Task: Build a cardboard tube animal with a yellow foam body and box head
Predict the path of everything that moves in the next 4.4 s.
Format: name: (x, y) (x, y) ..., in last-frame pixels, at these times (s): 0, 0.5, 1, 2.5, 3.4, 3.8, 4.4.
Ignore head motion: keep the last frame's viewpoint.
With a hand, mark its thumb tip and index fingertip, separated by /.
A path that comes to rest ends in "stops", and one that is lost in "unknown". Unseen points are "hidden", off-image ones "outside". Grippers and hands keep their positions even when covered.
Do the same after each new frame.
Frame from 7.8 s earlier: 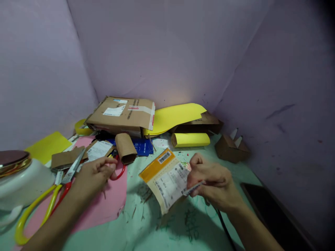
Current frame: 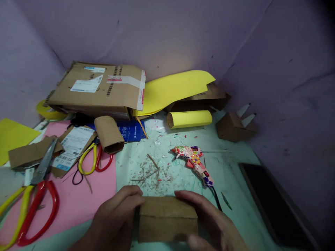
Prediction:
brown cardboard piece with shipping label (longer tube): (168, 219) (164, 216) (167, 216) (176, 241) outside outside (171, 212)
left hand: (132, 204)/(145, 202) (145, 222)/(150, 203) (142, 223)/(156, 218) (165, 229)/(140, 250) (184, 247)/outside outside (153, 197)/(149, 205)
right hand: (189, 235)/(180, 197) (179, 215)/(175, 207) (196, 205)/(196, 207) (179, 224)/(180, 178) outside outside (195, 212)/(192, 177)

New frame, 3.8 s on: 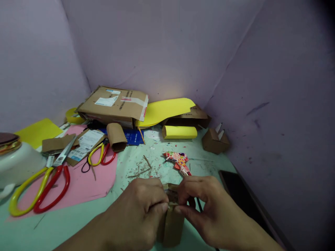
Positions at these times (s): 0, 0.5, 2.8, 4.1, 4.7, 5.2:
brown cardboard piece with shipping label (longer tube): (171, 216) (156, 180) (149, 181) (146, 183) (142, 183) (142, 177)
left hand: (163, 203)/(159, 223) (146, 168)/(142, 174) (133, 182)/(131, 184) (143, 191)/(141, 190) (140, 188)/(139, 182) (134, 183)/(132, 187)
right hand: (180, 207)/(185, 216) (171, 180)/(172, 161) (162, 178)/(162, 188) (148, 188)/(147, 193) (157, 181)/(157, 192) (149, 196)/(165, 158)

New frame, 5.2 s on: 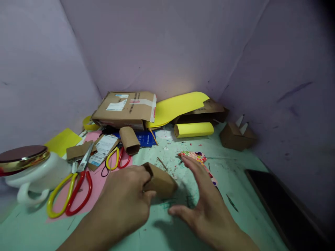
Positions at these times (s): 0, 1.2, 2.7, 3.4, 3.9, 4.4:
brown cardboard piece with shipping label (longer tube): (159, 181) (175, 166) hidden (176, 185) (175, 184) (172, 183)
short brown cardboard tube: (129, 140) (129, 143) (149, 184) (149, 183) (151, 183) hidden
left hand: (152, 189)/(150, 192) (136, 150)/(129, 137) (161, 203)/(151, 174) (162, 205)/(154, 178) (162, 205)/(157, 177) unknown
right hand: (168, 201)/(181, 161) (164, 173)/(175, 152) unknown

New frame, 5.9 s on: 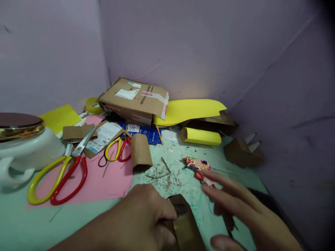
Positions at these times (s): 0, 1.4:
brown cardboard piece with shipping label (longer tube): (183, 224) (193, 222)
left hand: (165, 238)/(157, 244) (171, 227)/(187, 243)

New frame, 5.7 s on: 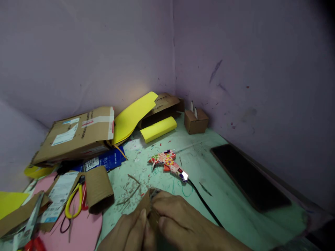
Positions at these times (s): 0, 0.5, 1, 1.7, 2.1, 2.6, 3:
brown cardboard piece with shipping label (longer tube): (150, 213) (148, 210) (144, 196) (146, 201) (140, 196) (140, 196) (142, 198)
right hand: (156, 214)/(150, 233) (157, 219)/(157, 227) (153, 181)/(146, 185) (144, 207)/(145, 200) (148, 207)/(148, 203) (143, 212)/(143, 199) (142, 214)/(142, 204)

